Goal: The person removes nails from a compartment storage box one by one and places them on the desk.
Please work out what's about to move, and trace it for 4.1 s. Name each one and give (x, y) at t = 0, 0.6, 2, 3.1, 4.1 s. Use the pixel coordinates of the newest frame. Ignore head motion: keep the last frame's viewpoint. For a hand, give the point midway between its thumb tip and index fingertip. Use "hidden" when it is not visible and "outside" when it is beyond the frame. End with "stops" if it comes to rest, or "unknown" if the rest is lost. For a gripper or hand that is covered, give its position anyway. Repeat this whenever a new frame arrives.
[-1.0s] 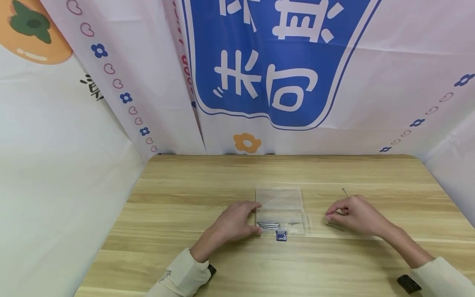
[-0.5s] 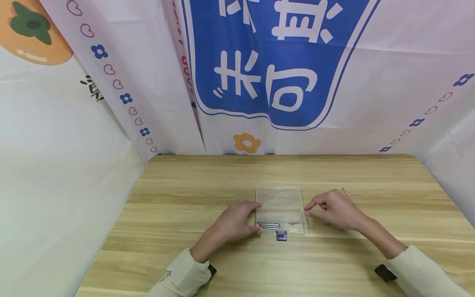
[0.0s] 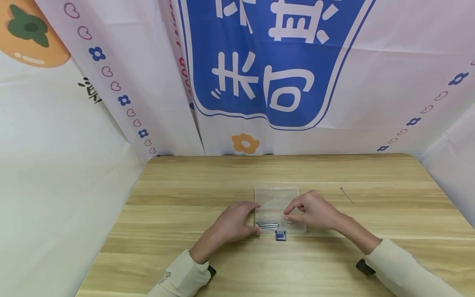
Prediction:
right hand: (279, 217) (267, 223) (261, 227) stops

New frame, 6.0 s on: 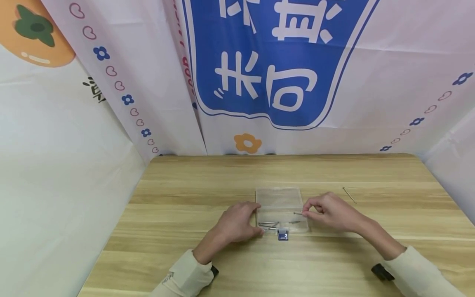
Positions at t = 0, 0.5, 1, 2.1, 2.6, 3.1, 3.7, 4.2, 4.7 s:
thin metal nail: (301, 214) (320, 213) (339, 211) (339, 211) hidden hidden hidden hidden hidden
right hand: (296, 215) (314, 216) (328, 218) (333, 219) (305, 211) (281, 216) (268, 222) (264, 226) (262, 227)

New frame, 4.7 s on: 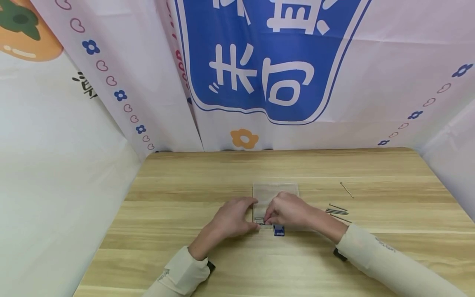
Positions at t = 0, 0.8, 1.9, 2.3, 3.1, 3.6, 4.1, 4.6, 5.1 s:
thin metal nail: (264, 220) (270, 215) (318, 202) (328, 204) (337, 211) (337, 212) hidden hidden hidden
right hand: (259, 223) (263, 215) (310, 205) (318, 206) (329, 216) (331, 216) (323, 211) (301, 207) (280, 210)

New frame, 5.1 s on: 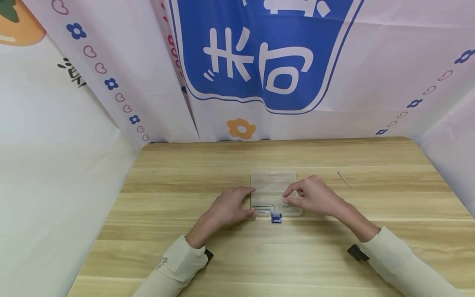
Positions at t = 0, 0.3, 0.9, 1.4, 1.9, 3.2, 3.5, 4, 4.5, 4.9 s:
thin metal nail: hidden hidden hidden hidden hidden (261, 208) (262, 207) (279, 196) (298, 196) (318, 197)
right hand: (277, 200) (268, 202) (258, 208) (256, 209) (254, 211) (255, 211) (255, 208) (272, 197) (292, 197) (311, 199)

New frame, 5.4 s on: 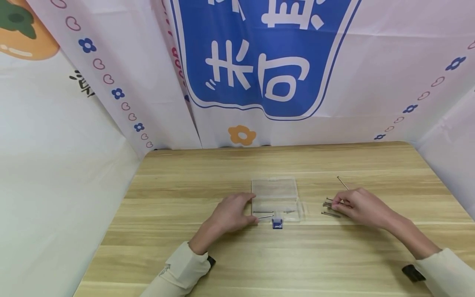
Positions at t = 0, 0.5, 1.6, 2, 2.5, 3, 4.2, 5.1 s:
right hand: (325, 208) (327, 209) (288, 206) (271, 209) (259, 212) (254, 215) stops

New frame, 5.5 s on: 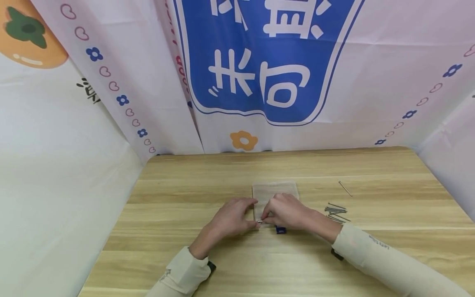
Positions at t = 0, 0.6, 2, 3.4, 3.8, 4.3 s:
thin metal nail: (263, 220) (263, 217) (308, 205) (335, 204) (335, 198) hidden
right hand: (255, 222) (254, 219) (301, 208) (326, 207) (324, 205) (317, 200)

